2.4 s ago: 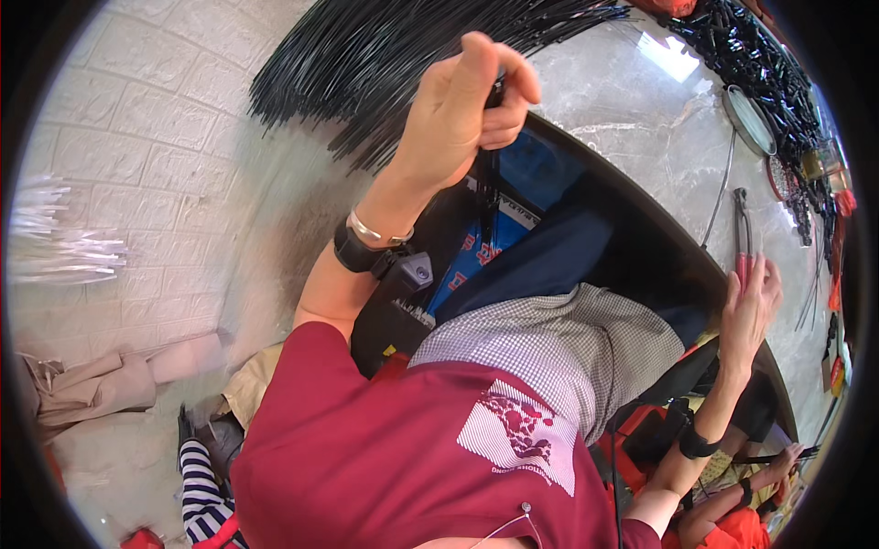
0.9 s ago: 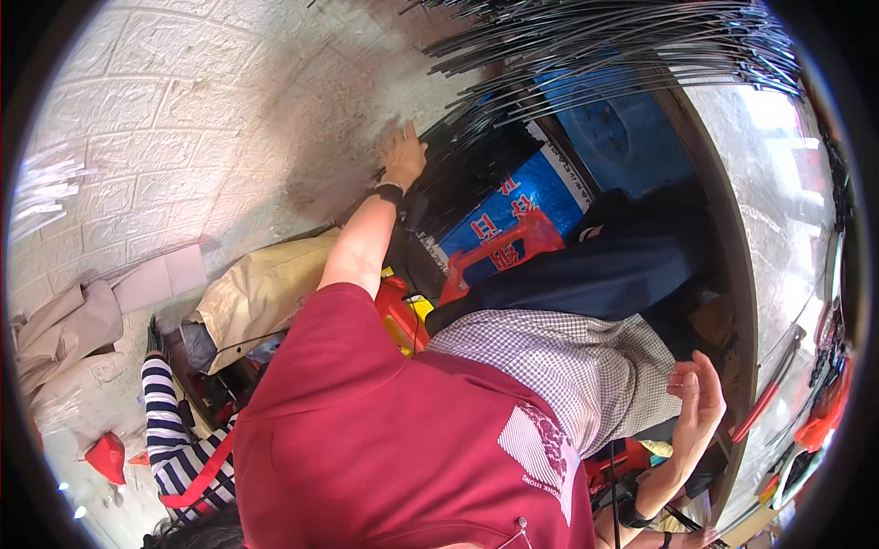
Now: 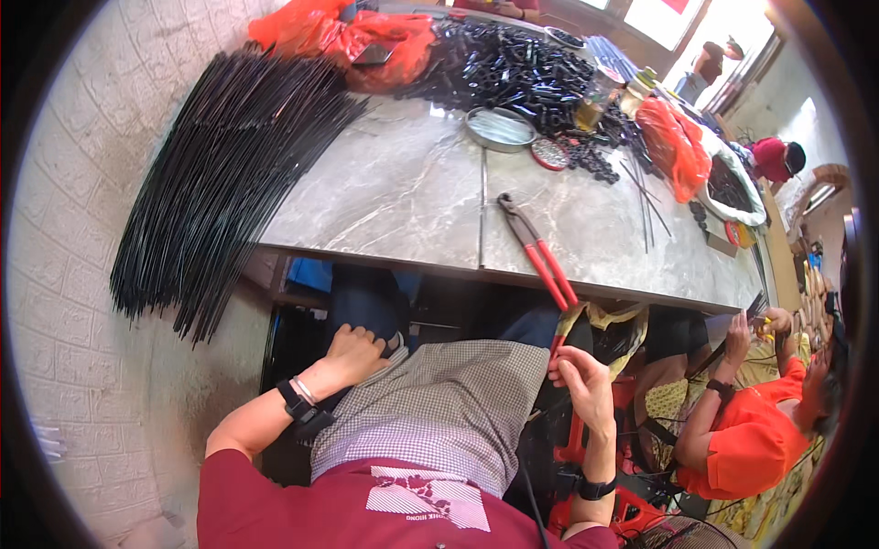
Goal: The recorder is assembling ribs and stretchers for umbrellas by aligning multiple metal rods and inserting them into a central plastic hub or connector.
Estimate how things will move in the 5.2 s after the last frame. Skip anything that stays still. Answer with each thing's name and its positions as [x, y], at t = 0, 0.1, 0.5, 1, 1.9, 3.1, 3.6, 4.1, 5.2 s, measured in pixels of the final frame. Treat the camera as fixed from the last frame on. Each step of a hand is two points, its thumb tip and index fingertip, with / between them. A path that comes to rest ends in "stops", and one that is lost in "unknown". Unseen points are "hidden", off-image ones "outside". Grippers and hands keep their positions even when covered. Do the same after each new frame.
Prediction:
red-handled pliers: [536, 250] [536, 250] [537, 247] [583, 252] [664, 403] [623, 262] stops
bundle of black umbrella ribs with stretchers: hidden hidden hidden hidden hidden hidden hidden [311, 197] [305, 263]
left hand: [383, 366]/[369, 353] [388, 339]/[374, 325] [444, 379]/[434, 362] [524, 162]/[502, 149] [543, 379]/[527, 371] [287, 227]/[270, 202] [280, 235]/[264, 209] [324, 221]/[308, 196] [297, 307]/[295, 296]
right hand: [563, 363]/[557, 351] [573, 364]/[566, 353] [552, 283]/[569, 260] [585, 277]/[595, 253] [653, 431]/[664, 414] [639, 274]/[643, 264] [606, 276]/[609, 261] [474, 273]/[466, 260] [299, 269]/[302, 287]

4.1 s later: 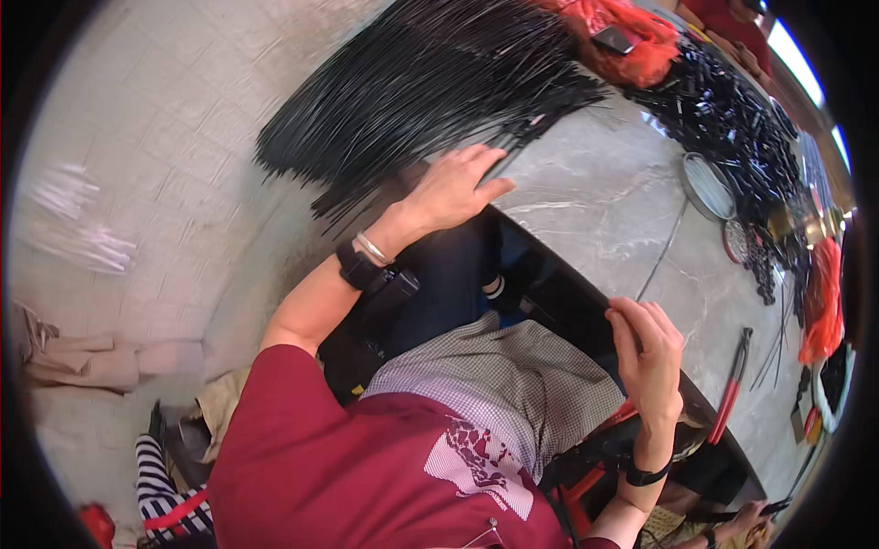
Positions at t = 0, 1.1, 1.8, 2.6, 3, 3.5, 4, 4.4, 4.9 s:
bundle of black umbrella ribs with stretchers: [501, 155] [468, 215] [478, 208] [468, 196] [473, 193] [490, 181] [510, 187] [691, 174] [700, 184]
left hand: [505, 185]/[498, 152] [441, 254]/[443, 241] [438, 197]/[431, 191] [433, 209]/[433, 207] [431, 162]/[413, 161] [506, 109]/[506, 69] [526, 106]/[525, 66] [522, 98]/[523, 59] [592, 63]/[575, 89]
right hand: [617, 320]/[618, 305] [460, 217]/[454, 234] [466, 226]/[460, 227] [465, 214]/[455, 216] [452, 198]/[441, 201] [460, 196]/[450, 204] [489, 194]/[477, 203] [673, 190]/[649, 182] [700, 205]/[666, 192]

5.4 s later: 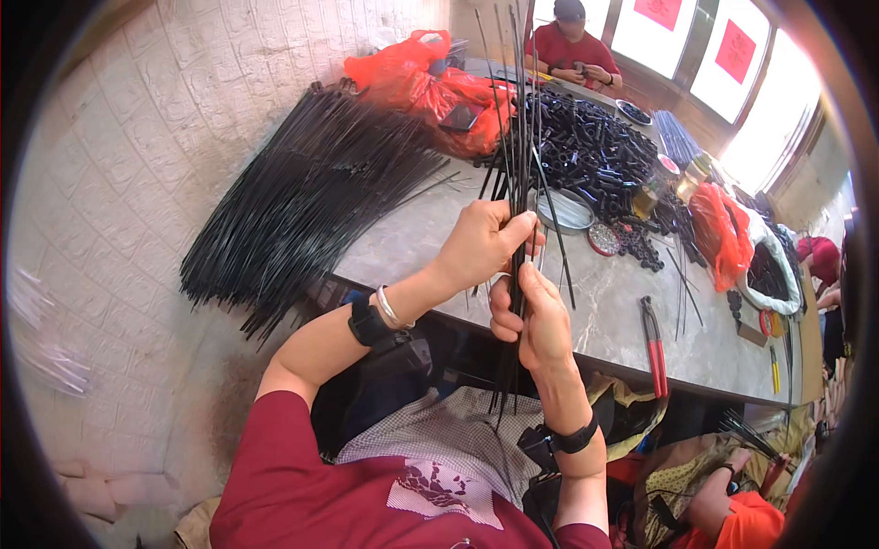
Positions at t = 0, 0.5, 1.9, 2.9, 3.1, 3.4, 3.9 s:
bundle of black umbrella ribs with stretchers: [521, 226] [467, 208] [537, 262] [562, 291] [568, 295] [561, 298] [575, 312]
left hand: [531, 216]/[536, 229] [479, 165]/[490, 179] [558, 226]/[507, 143] [557, 248]/[571, 232] [560, 247]/[575, 226] [564, 241]/[581, 214] [579, 247]/[592, 236]
right hand: [532, 263]/[500, 267] [606, 258]/[578, 245] [555, 322]/[530, 320] [567, 351]/[543, 350] [571, 353]/[546, 354] [568, 354]/[541, 348] [578, 368]/[551, 361]

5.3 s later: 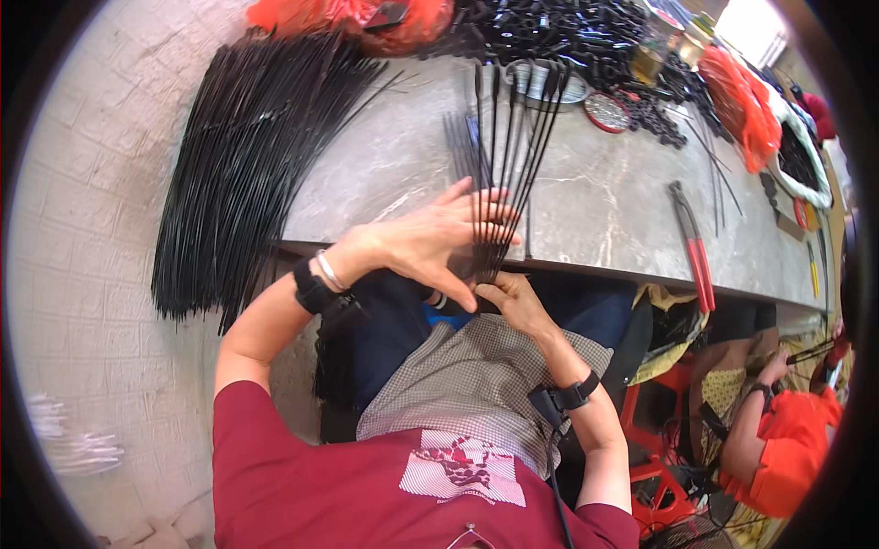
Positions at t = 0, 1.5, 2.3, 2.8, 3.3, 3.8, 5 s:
bundle of black umbrella ribs with stretchers: [488, 226] [487, 230] [480, 239] [473, 243] [447, 218] [461, 226] [475, 250]
left hand: [473, 295]/[514, 235] [480, 277]/[520, 269] [480, 280]/[512, 272] [478, 280]/[516, 271] [456, 273]/[503, 268] [459, 264]/[492, 229] [479, 279]/[526, 275]
right hand: [476, 287]/[465, 287] [502, 175]/[515, 170] [512, 199]/[495, 166] [498, 190]/[477, 158] [462, 211]/[455, 193] [433, 299]/[401, 245] [463, 173]/[486, 155]

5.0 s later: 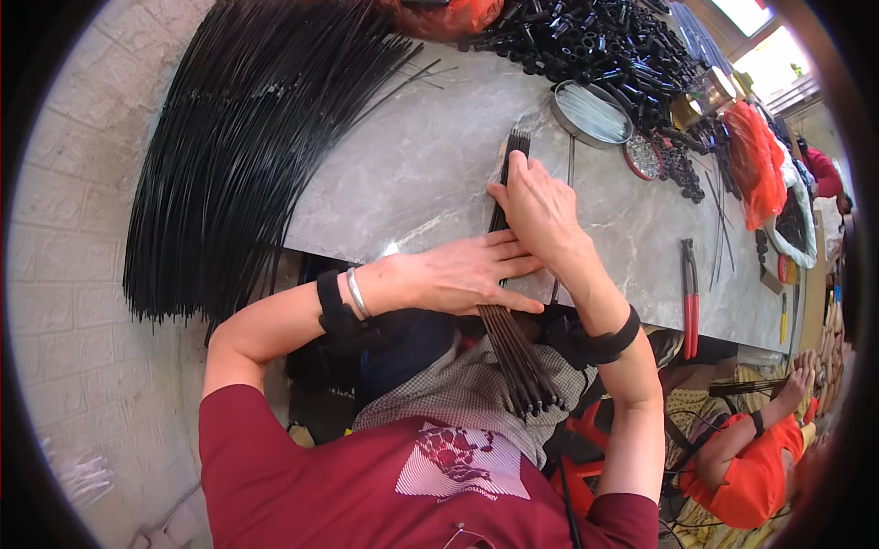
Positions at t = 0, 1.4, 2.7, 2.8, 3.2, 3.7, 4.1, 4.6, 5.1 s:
bundle of black umbrella ribs with stretchers: [497, 274] [464, 261] [494, 284] [490, 287] [495, 296] stops
thin silver wire: hidden hidden [551, 169] [543, 161] [546, 148] [547, 149] [546, 145] [534, 142] [535, 142]
left hand: [498, 305]/[547, 311] [468, 298]/[510, 302] [492, 303]/[542, 304] [491, 306]/[536, 304] stops
right hand: [492, 188]/[519, 172] [588, 90]/[587, 88] [579, 174]/[570, 168] [571, 169]/[562, 164] [573, 154]/[567, 151] [575, 154]/[567, 150] [573, 152]/[565, 148] [562, 151]/[554, 144] [564, 148]/[555, 142]

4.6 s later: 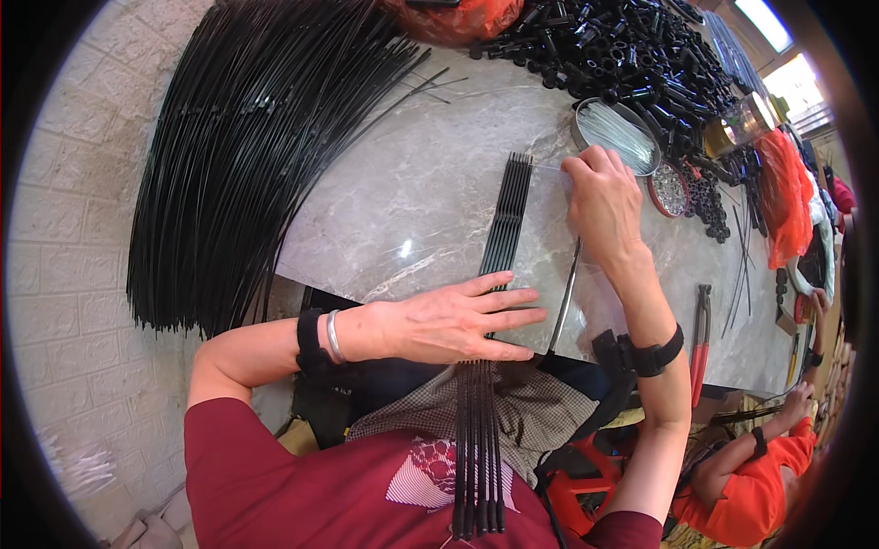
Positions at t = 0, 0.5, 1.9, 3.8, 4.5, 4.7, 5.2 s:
thin silver wire: [548, 167] [549, 168] [546, 166] [532, 161] [537, 163] [531, 164] [526, 163]
right hand: [579, 179]/[569, 171] [581, 176]/[571, 168] [576, 178]/[564, 170] [561, 172]/[548, 161] [568, 173]/[565, 169] [558, 174]/[555, 170] [555, 173]/[552, 165]

